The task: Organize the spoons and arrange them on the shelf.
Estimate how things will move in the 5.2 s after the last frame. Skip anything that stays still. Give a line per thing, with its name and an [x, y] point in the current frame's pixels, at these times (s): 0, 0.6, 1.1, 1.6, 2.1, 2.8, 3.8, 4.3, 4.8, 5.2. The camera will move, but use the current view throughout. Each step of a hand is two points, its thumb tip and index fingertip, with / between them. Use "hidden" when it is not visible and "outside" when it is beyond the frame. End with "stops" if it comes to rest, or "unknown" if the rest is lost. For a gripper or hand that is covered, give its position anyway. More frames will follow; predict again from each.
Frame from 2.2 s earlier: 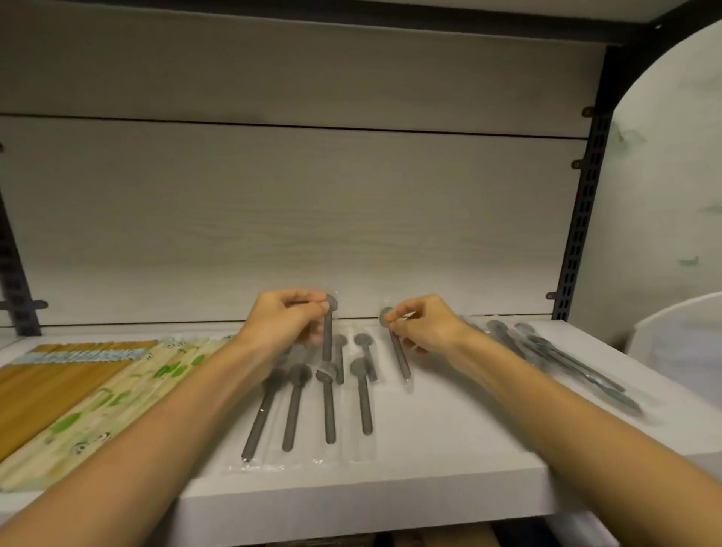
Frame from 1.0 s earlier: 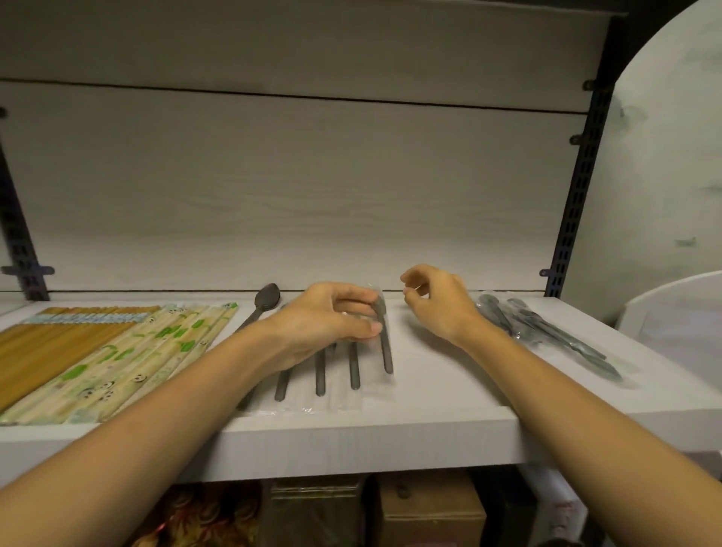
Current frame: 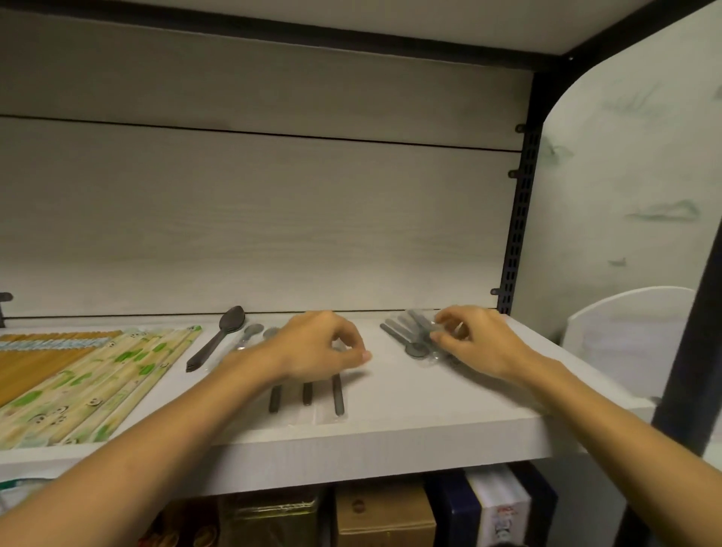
gray plastic spoon in clear wrapper: hidden [446, 329] [442, 318] [378, 292] [348, 290] [352, 335] [353, 329] stops
gray plastic spoon in clear wrapper: hidden [408, 349] [415, 341] [329, 291] [310, 297] [301, 307] [328, 318] [366, 375] [366, 381] [366, 381]
left hand: [370, 353]/[363, 357] [405, 352]/[410, 342] [394, 329]/[403, 335] [333, 289]/[331, 290] [326, 300]/[314, 283] [307, 297]/[306, 293] [338, 301]/[321, 292] [372, 337]/[363, 356] [381, 360]/[360, 376] [372, 350]/[373, 354]
right hand: [431, 333]/[435, 332] [456, 345]/[450, 343] [462, 326]/[455, 332] [414, 289]/[401, 289] [373, 275]/[389, 251] [351, 319]/[355, 319] [360, 302]/[357, 310] [409, 309]/[408, 318] [417, 348]/[425, 354] [428, 329]/[430, 340]

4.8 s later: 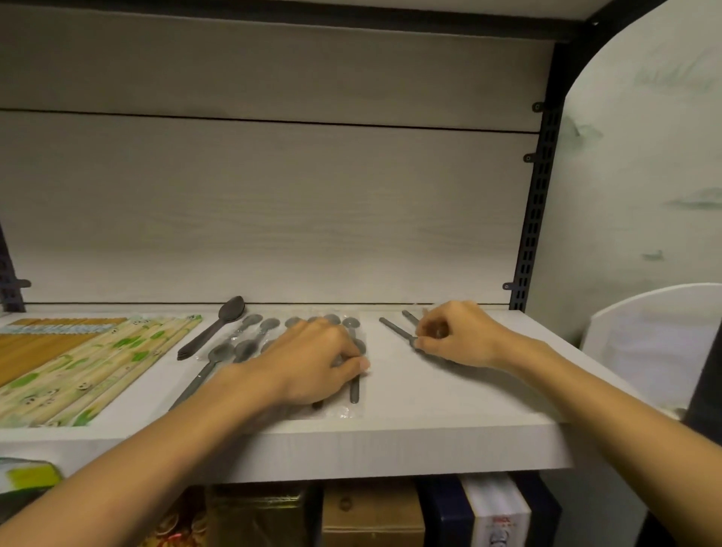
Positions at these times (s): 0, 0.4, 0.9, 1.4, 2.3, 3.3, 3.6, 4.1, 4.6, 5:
gray plastic spoon in clear wrapper: [404, 334] [414, 322] [445, 292] [455, 298] [392, 304] [398, 323] [388, 320] [381, 323] [367, 334] [370, 327]
gray plastic spoon in clear wrapper: hidden hidden [428, 329] [457, 340] [302, 298] [326, 308] [326, 310] [325, 311] [327, 310] [334, 304]
left hand: [369, 356]/[347, 372] [362, 345]/[363, 349] [431, 348]/[435, 334] [448, 339]/[450, 340] [326, 272]/[322, 273] [336, 286]/[337, 290] [336, 288]/[337, 292] [338, 291]/[338, 296] [339, 291]/[339, 296] [335, 285]/[341, 286]
right hand: [411, 345]/[420, 351] [426, 325]/[427, 336] [481, 302]/[473, 311] [495, 302]/[486, 306] [401, 265]/[398, 262] [393, 305]/[390, 301] [393, 306]/[389, 299] [390, 313]/[385, 303] [363, 329]/[365, 329] [381, 297]/[374, 300]

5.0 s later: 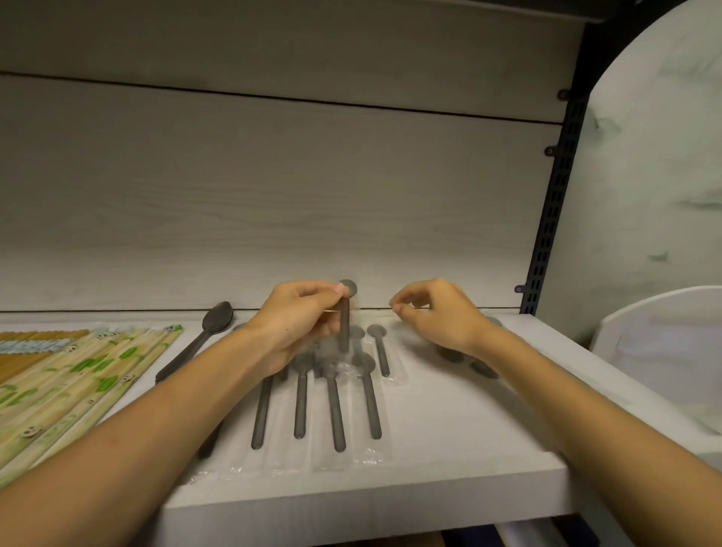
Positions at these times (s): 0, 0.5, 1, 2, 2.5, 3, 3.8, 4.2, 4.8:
gray plastic spoon in clear wrapper: [345, 316] [395, 398] stops
gray plastic spoon in clear wrapper: hidden hidden hidden [512, 346] [502, 349] [474, 326] [410, 282] [401, 282] [456, 335]
gray plastic spoon in clear wrapper: hidden [443, 342] [443, 342] [476, 352] [453, 323] [408, 295] [342, 317] [343, 311] [352, 315]
left hand: [345, 293]/[351, 294] [402, 376]/[402, 369] [408, 395]/[399, 387] [470, 354]/[475, 349] [454, 331]/[450, 323] [435, 301]/[411, 271] [359, 272]/[341, 273] [354, 269]/[344, 276] [358, 288]/[358, 286]
right hand: [395, 305]/[386, 308] [451, 329]/[448, 338] [488, 345]/[482, 352] [513, 357]/[510, 340] [508, 350]/[513, 361] [483, 332]/[488, 341] [436, 291]/[437, 298] [436, 288]/[437, 268] [435, 286]/[440, 257]

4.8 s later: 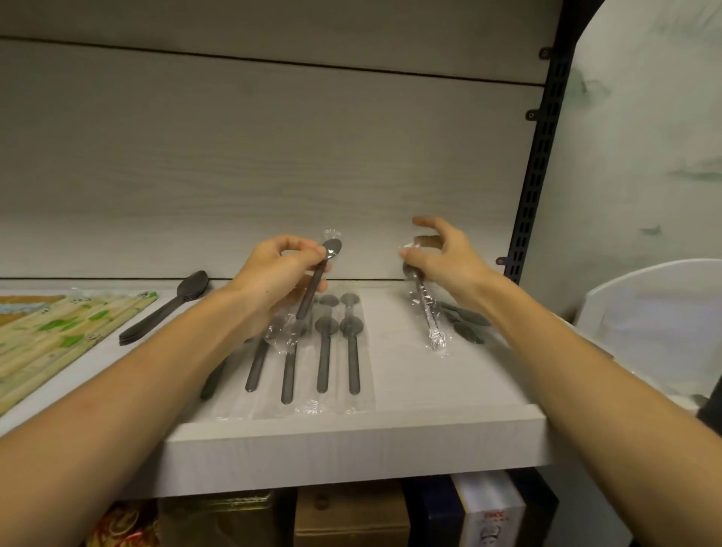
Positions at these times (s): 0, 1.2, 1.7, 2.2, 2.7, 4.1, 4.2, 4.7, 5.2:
gray plastic spoon in clear wrapper: [423, 301] [372, 312] [371, 307] stops
gray plastic spoon in clear wrapper: [316, 279] [343, 292] [392, 332] [392, 363] [380, 353] stops
gray plastic spoon in clear wrapper: hidden hidden hidden [457, 309] [457, 311] [507, 293] [504, 283] [429, 215] [390, 234]
gray plastic spoon in clear wrapper: hidden hidden hidden [459, 324] [459, 324] [481, 313] [477, 294] [337, 274] [338, 259]
left hand: [321, 251]/[322, 250] [336, 280]/[335, 265] [391, 320]/[386, 298] [412, 352]/[408, 337] [405, 345]/[392, 345] [479, 325]/[481, 309] [473, 306]/[469, 284] [365, 237]/[357, 240] [336, 229]/[338, 230]
right hand: [404, 252]/[413, 224] [372, 317]/[375, 311] [421, 284]/[416, 289] [488, 296]/[482, 304] [486, 311]/[486, 307] [510, 308]/[515, 297] [515, 295]/[517, 285] [452, 251]/[458, 246] [413, 233]/[430, 220]

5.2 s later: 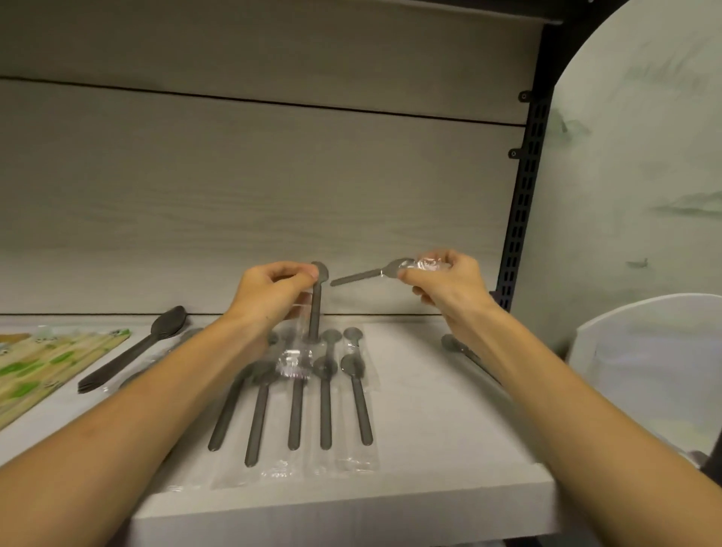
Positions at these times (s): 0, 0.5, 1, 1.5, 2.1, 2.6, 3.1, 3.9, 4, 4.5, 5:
gray plastic spoon in clear wrapper: [372, 273] [427, 318] [405, 354] [378, 355] hidden hidden hidden [375, 343] stops
gray plastic spoon in clear wrapper: [316, 302] [326, 316] [330, 335] [323, 334] [379, 370] [399, 421] [413, 428] stops
gray plastic spoon in clear wrapper: [468, 355] [468, 355] [468, 355] [468, 355] [468, 355] [468, 355] [472, 359] [538, 314] [539, 313] [504, 325] [411, 340]
gray plastic spoon in clear wrapper: hidden hidden hidden hidden hidden [579, 414] [573, 414] [563, 413] [556, 413] [428, 342] [344, 311]
left hand: [317, 268]/[320, 269] [329, 288]/[335, 286] [337, 304]/[343, 304] [333, 300]/[337, 300] [381, 346]/[378, 328] [399, 375]/[390, 362] [416, 381]/[405, 373] [549, 412]/[558, 402] [556, 414]/[558, 405] [426, 341]/[420, 332] [357, 297]/[351, 308]
right hand: [397, 271]/[414, 259] [426, 280]/[426, 279] [402, 328]/[402, 330] [376, 354]/[370, 347] [397, 296]/[390, 301] [479, 333]/[475, 344] [482, 371]/[486, 384] [568, 329]/[558, 338] [567, 328]/[559, 337] [520, 331]/[514, 341] [412, 337]/[415, 346]

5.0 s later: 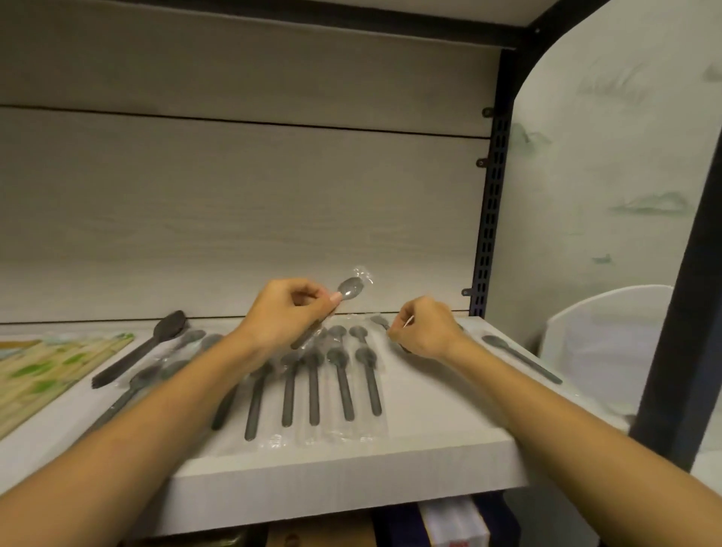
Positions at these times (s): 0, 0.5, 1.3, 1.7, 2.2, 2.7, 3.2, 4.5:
gray plastic spoon in clear wrapper: [329, 307] [336, 320] [372, 342] [399, 386] [402, 394] stops
gray plastic spoon in clear wrapper: [466, 348] [466, 348] [466, 348] [466, 348] [464, 347] [486, 315] [493, 314] [414, 314]
gray plastic spoon in clear wrapper: hidden hidden hidden hidden [467, 340] [467, 340] [482, 359] [354, 310]
left hand: [340, 293]/[335, 304] [330, 318]/[333, 304] [375, 351]/[374, 334] [405, 384]/[400, 362] [415, 393]/[405, 374] [440, 360]/[432, 359] [491, 368]/[485, 364] [373, 338]/[375, 332]
right hand: [393, 330]/[396, 338] [393, 332]/[388, 342] [408, 312]/[398, 316] [454, 328]/[443, 336] [474, 354]/[479, 357] [511, 324]/[512, 341] [522, 327]/[519, 342] [419, 325]/[418, 313]

